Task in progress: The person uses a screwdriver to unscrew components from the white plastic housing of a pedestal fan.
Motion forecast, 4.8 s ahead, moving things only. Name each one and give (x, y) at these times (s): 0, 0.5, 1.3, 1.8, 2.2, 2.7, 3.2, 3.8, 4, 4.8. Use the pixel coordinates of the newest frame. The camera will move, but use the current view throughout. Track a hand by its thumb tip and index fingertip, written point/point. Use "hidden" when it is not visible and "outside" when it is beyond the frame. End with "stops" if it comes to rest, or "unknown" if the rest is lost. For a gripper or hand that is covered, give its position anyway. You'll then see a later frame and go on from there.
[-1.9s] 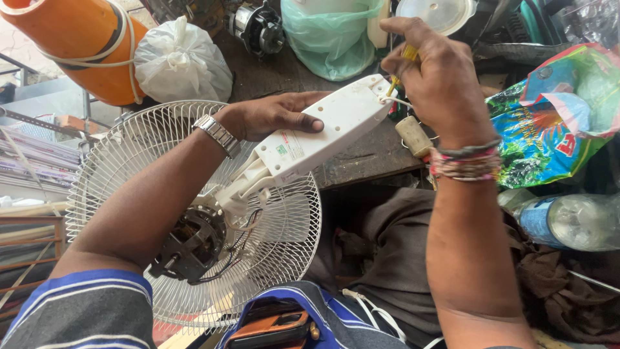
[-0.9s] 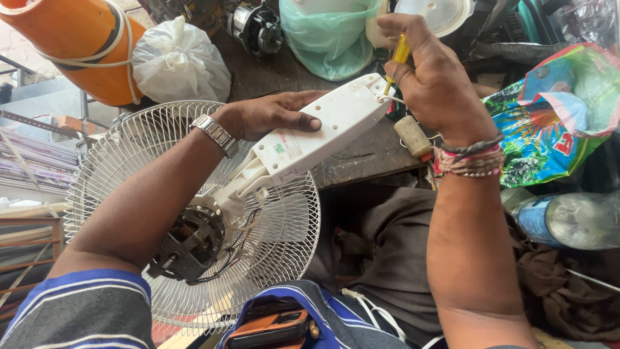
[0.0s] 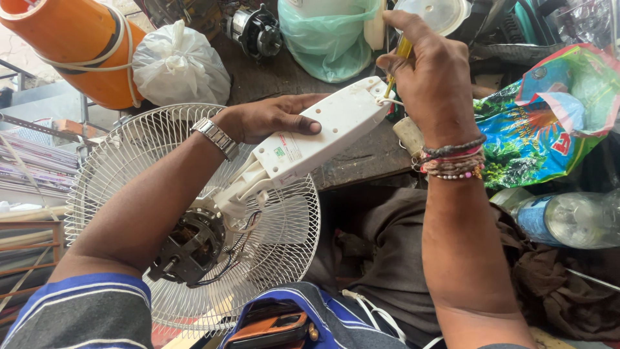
right hand: (385, 53)/(387, 17) (391, 57)/(389, 25) (380, 55)/(381, 28) (380, 57)/(379, 26) (387, 63)/(372, 31) (386, 53)/(379, 23) (399, 60)/(382, 21) (381, 58)/(381, 29) (373, 53)/(384, 21) (377, 68)/(382, 25)

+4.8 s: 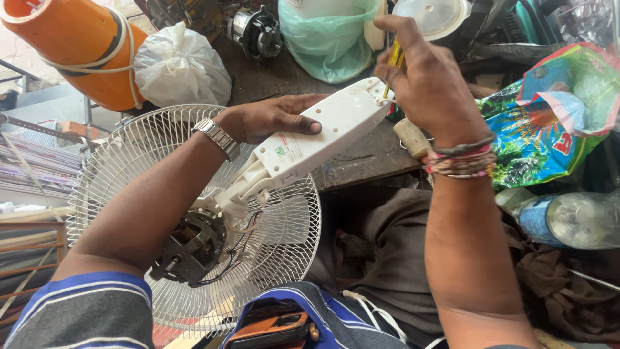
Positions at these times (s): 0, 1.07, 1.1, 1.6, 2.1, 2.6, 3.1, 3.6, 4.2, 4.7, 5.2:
right hand: (377, 69)/(383, 26) (386, 61)/(392, 28) (387, 61)/(392, 28) (384, 57)/(393, 25) (380, 56)/(393, 22) (374, 56)/(387, 23) (371, 61)/(383, 13) (380, 73)/(380, 30) (384, 68)/(380, 35) (384, 61)/(384, 22) (383, 68)/(380, 28)

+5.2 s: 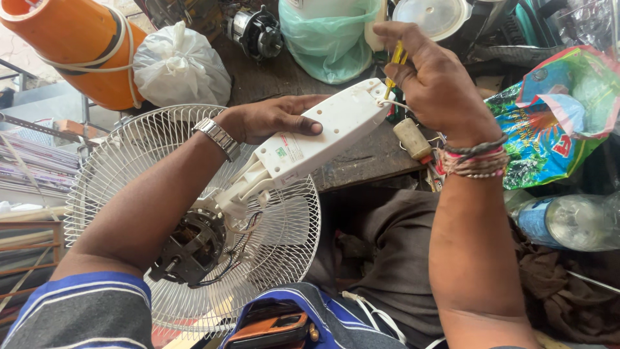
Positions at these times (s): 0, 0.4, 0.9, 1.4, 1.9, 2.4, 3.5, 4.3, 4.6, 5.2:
right hand: (384, 68)/(381, 28) (387, 57)/(387, 33) (382, 59)/(393, 23) (378, 57)/(388, 27) (378, 56)/(385, 29) (379, 51)/(384, 24) (385, 60)/(389, 29) (380, 62)/(378, 24) (381, 57)/(380, 24) (386, 67)/(386, 32)

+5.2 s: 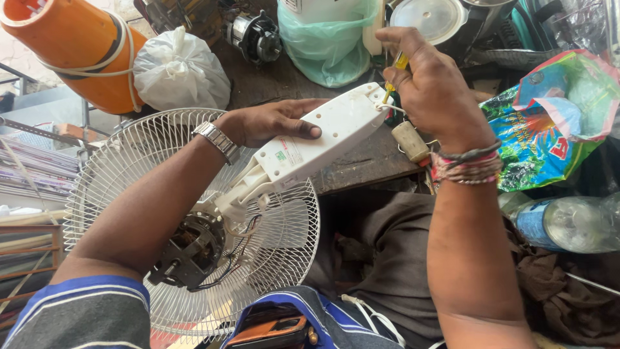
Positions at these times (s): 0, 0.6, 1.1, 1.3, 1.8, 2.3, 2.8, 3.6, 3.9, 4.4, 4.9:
right hand: (385, 70)/(385, 35) (375, 75)/(362, 56) (379, 79)/(389, 5) (392, 69)/(382, 30) (392, 62)/(384, 32) (381, 65)/(388, 36) (377, 64)/(391, 25) (395, 65)/(377, 37) (385, 70)/(385, 42) (385, 69)/(381, 36) (377, 76)/(375, 42)

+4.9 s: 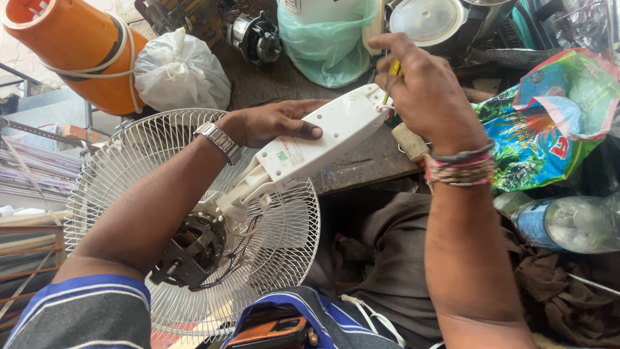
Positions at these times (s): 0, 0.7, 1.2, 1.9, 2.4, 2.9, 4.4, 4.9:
right hand: (377, 77)/(375, 43) (384, 63)/(377, 37) (395, 69)/(377, 44) (375, 65)/(390, 39) (378, 64)/(381, 39) (380, 61)/(381, 36) (379, 65)/(383, 33) (376, 67)/(389, 41)

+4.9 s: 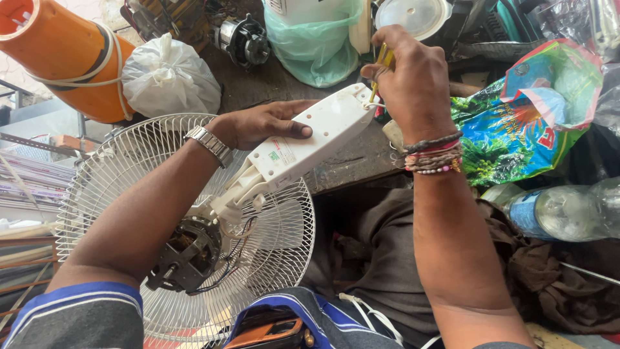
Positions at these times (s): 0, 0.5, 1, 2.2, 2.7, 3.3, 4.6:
yellow-handled screwdriver: (383, 67) (391, 76) (388, 88) (374, 60) (386, 48) (369, 56) (373, 55)
right hand: (364, 68)/(376, 42) (382, 74)/(393, 57) (387, 52)/(400, 57) (378, 56)/(362, 42) (380, 38)/(386, 14) (355, 55)/(364, 26) (353, 68)/(344, 28)

